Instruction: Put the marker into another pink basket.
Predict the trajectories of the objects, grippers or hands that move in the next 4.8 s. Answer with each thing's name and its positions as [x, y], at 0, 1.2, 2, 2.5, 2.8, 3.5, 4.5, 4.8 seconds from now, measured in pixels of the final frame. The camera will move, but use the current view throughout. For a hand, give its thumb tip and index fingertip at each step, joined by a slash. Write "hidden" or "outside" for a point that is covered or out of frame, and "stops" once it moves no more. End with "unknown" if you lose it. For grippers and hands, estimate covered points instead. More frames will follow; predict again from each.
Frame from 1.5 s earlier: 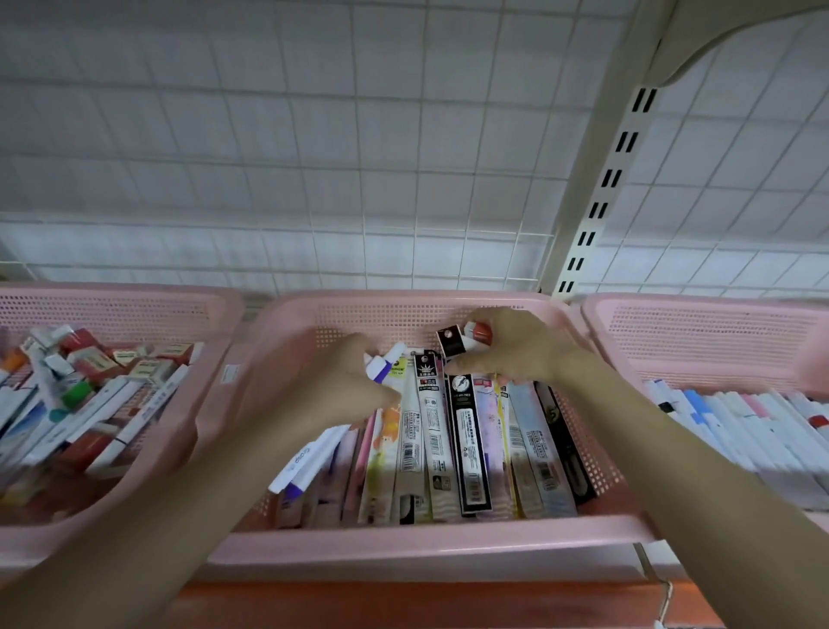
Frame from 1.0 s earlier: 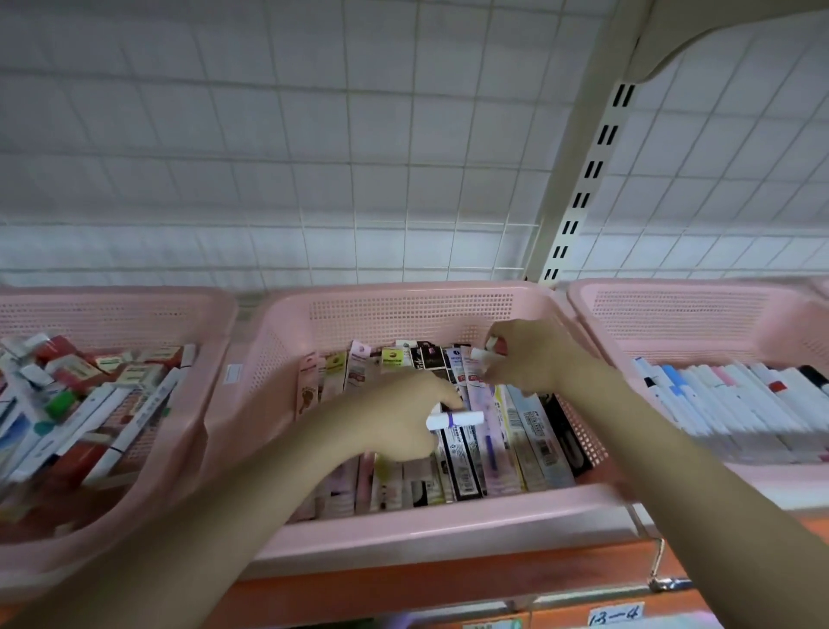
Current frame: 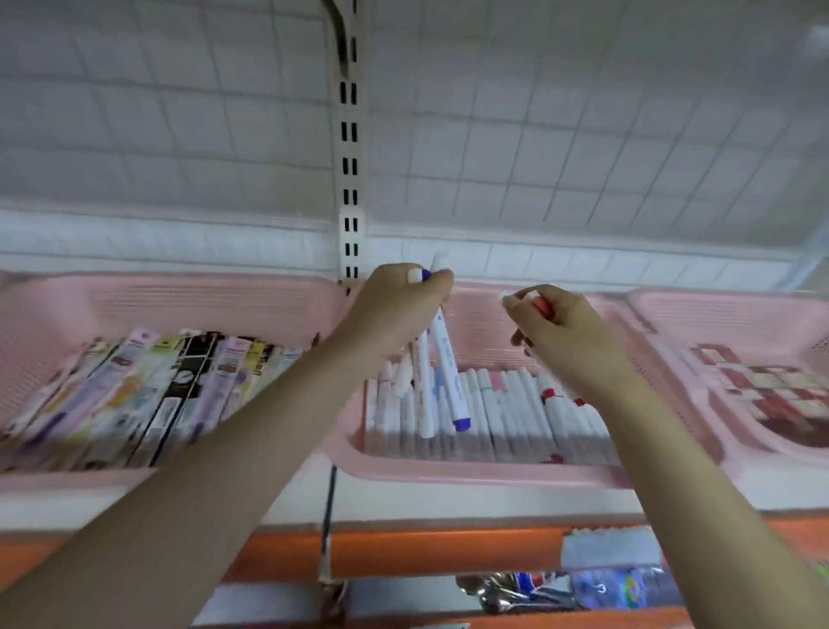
bunch of white markers with purple caps: [434, 357] [452, 397] [533, 382] [537, 399] [524, 396] [547, 426] [507, 410] [507, 410]
white marker with purple cap: [448, 363] [476, 401] [565, 390] [603, 421] [593, 431] [597, 406] stops
red and white eraser: [538, 305] [560, 372] [625, 330] [640, 343] hidden hidden [797, 335] [761, 353]
left hand: [443, 273]/[443, 300] [481, 330]/[472, 312] [546, 326]/[548, 322] [569, 326]/[534, 352] [517, 329]/[517, 339] [564, 354]/[533, 371] [826, 350]/[813, 330] [766, 342]/[759, 333]
right hand: [507, 293]/[506, 313] [543, 375]/[548, 379] [597, 332]/[611, 340] [609, 358]/[630, 363] [567, 381]/[565, 385] [587, 366]/[576, 373] outside [820, 331]/[813, 316]

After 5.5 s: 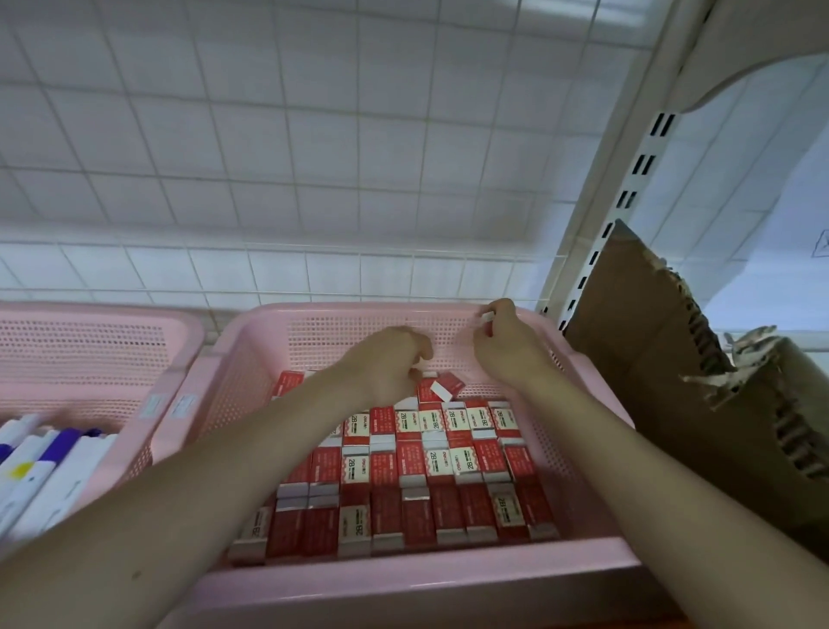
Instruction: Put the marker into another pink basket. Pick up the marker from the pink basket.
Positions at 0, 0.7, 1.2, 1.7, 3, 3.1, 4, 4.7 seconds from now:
red and white eraser: [431, 388] [461, 364] [464, 381] [435, 391] hidden hidden hidden hidden
red and white eraser: [487, 320] [496, 362] [493, 378] [481, 387] hidden hidden hidden hidden
left hand: [421, 365]/[431, 349] [463, 372]/[474, 343] [469, 387]/[459, 361] [431, 389]/[416, 399] outside outside unknown
right hand: [477, 322]/[478, 312] [492, 353]/[493, 341] [495, 363]/[493, 345] [487, 368]/[485, 373] outside outside outside outside

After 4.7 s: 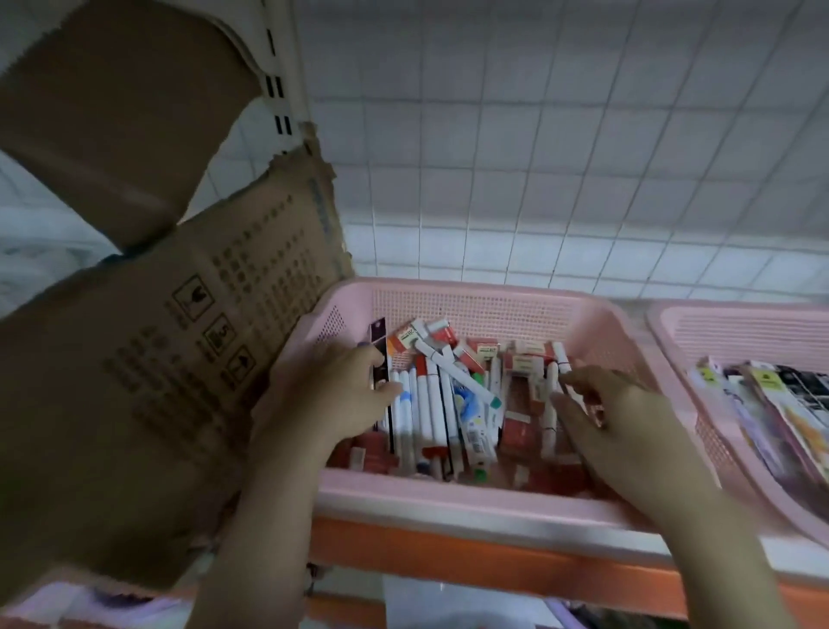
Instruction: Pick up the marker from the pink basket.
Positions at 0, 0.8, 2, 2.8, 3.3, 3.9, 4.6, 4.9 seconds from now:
black refill pack: [381, 370] [372, 371] [480, 406] [450, 403] [450, 403] [450, 403] [450, 415] [470, 391]
black refill pack: hidden hidden [404, 379] [389, 304] [385, 339] [426, 371] [400, 372] [392, 344]
blue cartoon refill pack: [471, 421] [471, 421] [471, 421] [471, 421] [471, 421] [471, 421] [471, 421] [533, 409]
white marker with green end: [457, 374] [471, 375] [514, 351] [535, 300] [485, 341] [521, 383] [518, 425] [516, 444]
bunch of white markers: hidden hidden [416, 381] [401, 340] [399, 368] [409, 407] [413, 399] [413, 367]
white marker with orange cap: hidden hidden [414, 350] [395, 303] hidden hidden hidden [403, 340]
left hand: [399, 379]/[380, 354] [383, 371]/[368, 340] [419, 378]/[409, 365] [409, 277]/[416, 284] [415, 331]/[420, 312] [425, 390]/[422, 367] [424, 375]/[407, 372] [427, 339]/[404, 346]
right hand: [555, 393]/[555, 377] [411, 345]/[441, 314] [496, 304]/[516, 299] [507, 314]/[529, 286] [463, 356]/[478, 334] [487, 415]/[496, 392] [430, 404]/[483, 377] [458, 398]/[478, 382]

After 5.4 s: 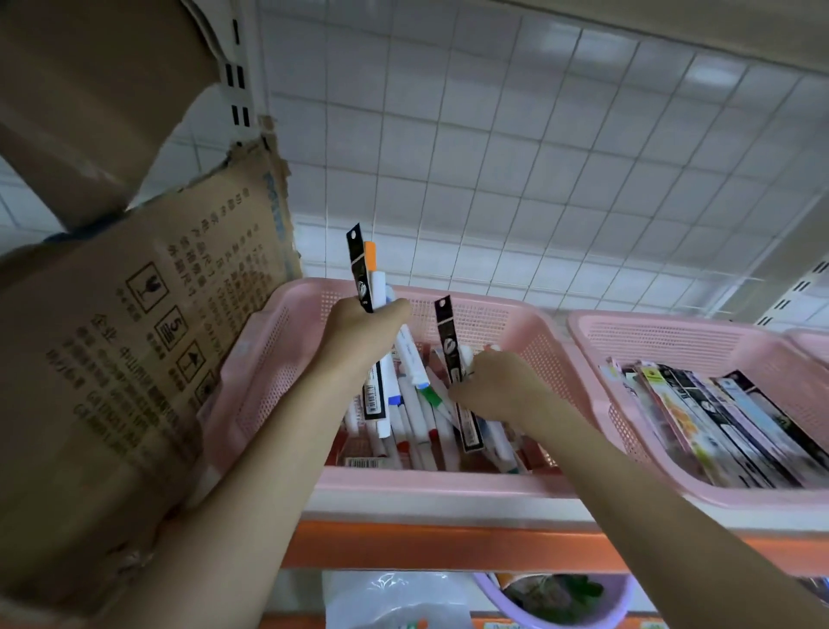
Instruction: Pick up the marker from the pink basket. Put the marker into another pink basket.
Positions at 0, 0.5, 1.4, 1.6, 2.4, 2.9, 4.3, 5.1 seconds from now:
black refill pack: [457, 374] [743, 285] [764, 364] [745, 371] [647, 426] stops
black refill pack: [367, 322] [580, 304] [772, 335] [770, 317] [651, 331] [674, 334] [810, 347] [712, 424]
blue cartoon refill pack: [643, 375] [771, 343] outside outside [767, 394] [684, 428] stops
white marker with green end: [492, 421] [742, 378] outside outside [793, 400] [726, 401] outside [766, 396]
bunch of white markers: [392, 350] [587, 324] [759, 343] [756, 327] [638, 357] [667, 326] [643, 374] [694, 379]
white marker with orange cap: [377, 311] [582, 281] [757, 316] [756, 300] hidden hidden [647, 338] [679, 331]
left hand: [398, 309]/[397, 314] [594, 295]/[589, 303] [783, 331]/[772, 329] [782, 320]/[779, 313] [667, 336]/[655, 328] [685, 318]/[675, 321] [673, 337]/[659, 336] [705, 338]/[710, 339]
right hand: [454, 381]/[478, 394] [688, 316]/[727, 365] [781, 386]/[822, 410] [766, 391]/[807, 407] [732, 370]/[752, 387] [684, 375]/[699, 389] [810, 284]/outside [724, 368]/[716, 364]

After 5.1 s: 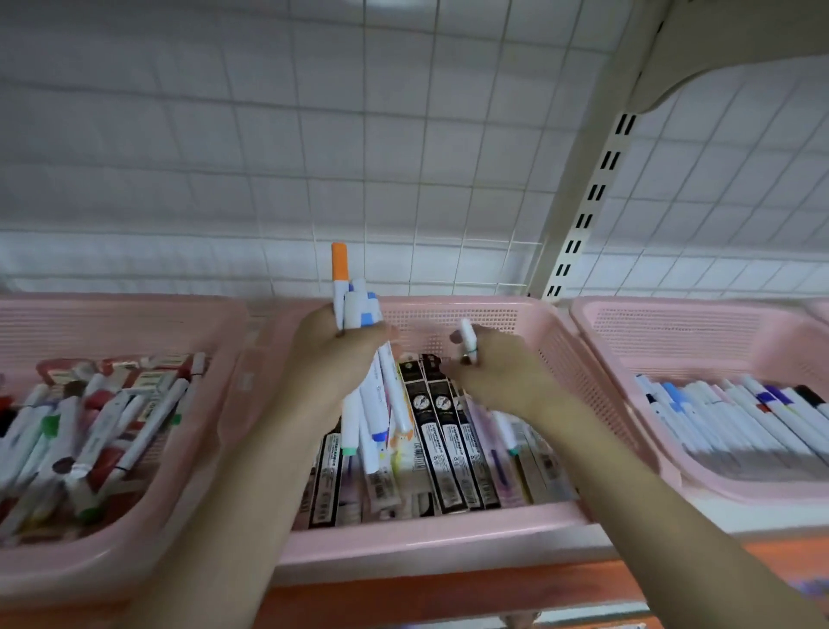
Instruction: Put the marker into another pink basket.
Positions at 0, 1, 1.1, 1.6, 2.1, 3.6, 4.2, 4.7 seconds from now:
white marker with green end: [487, 386] outside outside [811, 408] [780, 435] hidden hidden hidden
bunch of white markers: [367, 376] [795, 364] [790, 374] [714, 391] [784, 393] [760, 404] [762, 386] outside
white marker with orange cap: [345, 318] [765, 311] [770, 323] [708, 378] [756, 352] [824, 428] outside outside
white marker with blue cap: [374, 370] [727, 349] [732, 363] [733, 375] [735, 387] [732, 395] [740, 356] outside
left hand: [391, 323]/[382, 325] [759, 311]/[758, 301] [770, 333]/[760, 321] [707, 389]/[692, 376] [766, 341]/[778, 350] [753, 365]/[739, 353] [737, 294]/[710, 309] [803, 267]/[781, 290]
right hand: [444, 356]/[449, 351] outside/[799, 340] [818, 332]/[802, 363] [764, 364]/[782, 387] [749, 366]/[771, 385] [781, 398]/[777, 400] [800, 356]/[797, 372] outside

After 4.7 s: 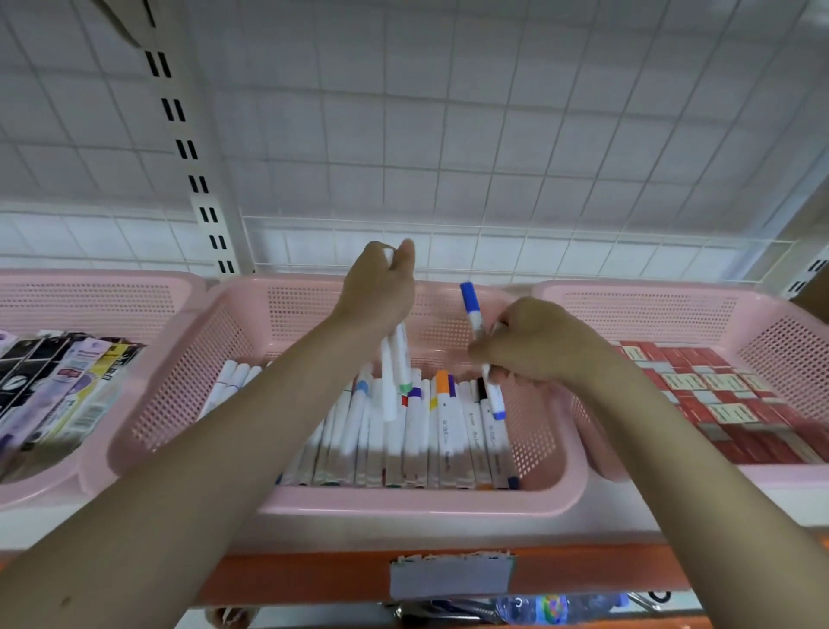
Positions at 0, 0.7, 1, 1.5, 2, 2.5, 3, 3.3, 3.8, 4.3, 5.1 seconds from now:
bunch of white markers: [395, 344] [422, 397] [367, 370] [413, 394] [426, 441] [445, 437] [466, 432] [481, 428] hidden hidden hidden
white marker with blue cap: [483, 350] [483, 420] stops
red and white eraser: hidden hidden hidden hidden [568, 307] [599, 341] [665, 386] [699, 417] [707, 393] [684, 356] hidden
red and white eraser: hidden hidden hidden hidden hidden hidden [710, 389] [729, 380] [745, 341] [729, 346] [728, 341]
left hand: [407, 232]/[408, 261] [453, 335]/[456, 348] [408, 283]/[401, 291] [418, 329]/[421, 326] [455, 354]/[441, 342] [541, 325]/[551, 321] [579, 327]/[576, 327] [694, 340]/[683, 337] [718, 407]/[686, 383] [691, 378]/[673, 353] [570, 353]/[564, 336]
right hand: [471, 352]/[487, 371] [506, 340]/[521, 348] [468, 347]/[470, 346] [459, 383]/[483, 383] [551, 318]/[551, 315] [588, 350]/[595, 333] [664, 361]/[657, 355] [697, 366]/[694, 365] [719, 329]/[727, 322] [739, 322]/[726, 331] [729, 332]/[720, 335]

